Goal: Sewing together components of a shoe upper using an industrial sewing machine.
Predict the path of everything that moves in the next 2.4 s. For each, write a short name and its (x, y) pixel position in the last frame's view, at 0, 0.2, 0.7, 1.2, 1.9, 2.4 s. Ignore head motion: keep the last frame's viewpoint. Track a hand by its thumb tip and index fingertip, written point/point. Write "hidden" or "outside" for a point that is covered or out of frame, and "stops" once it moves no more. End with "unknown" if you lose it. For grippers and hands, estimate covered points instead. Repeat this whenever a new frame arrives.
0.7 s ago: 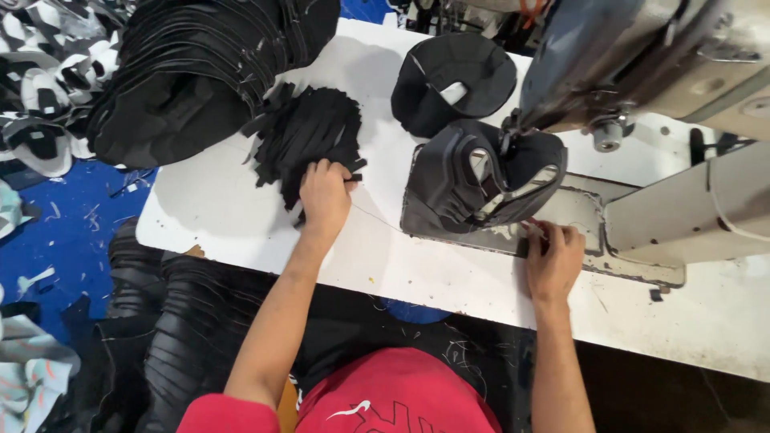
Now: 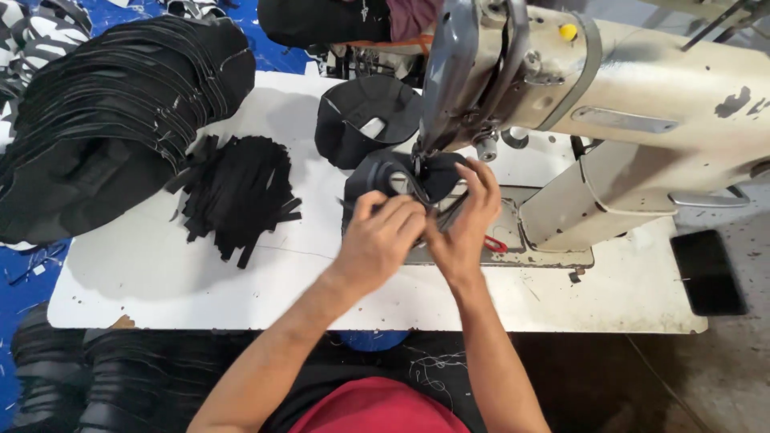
left hand: (417, 228)/(421, 222) (349, 226)/(351, 232) (380, 215)/(374, 216) (399, 194)/(398, 190) (413, 188)/(403, 185) (414, 183)/(389, 175)
right hand: (427, 210)/(464, 170) (479, 226)/(497, 189) (461, 212)/(440, 191) (436, 206)/(430, 197) stops

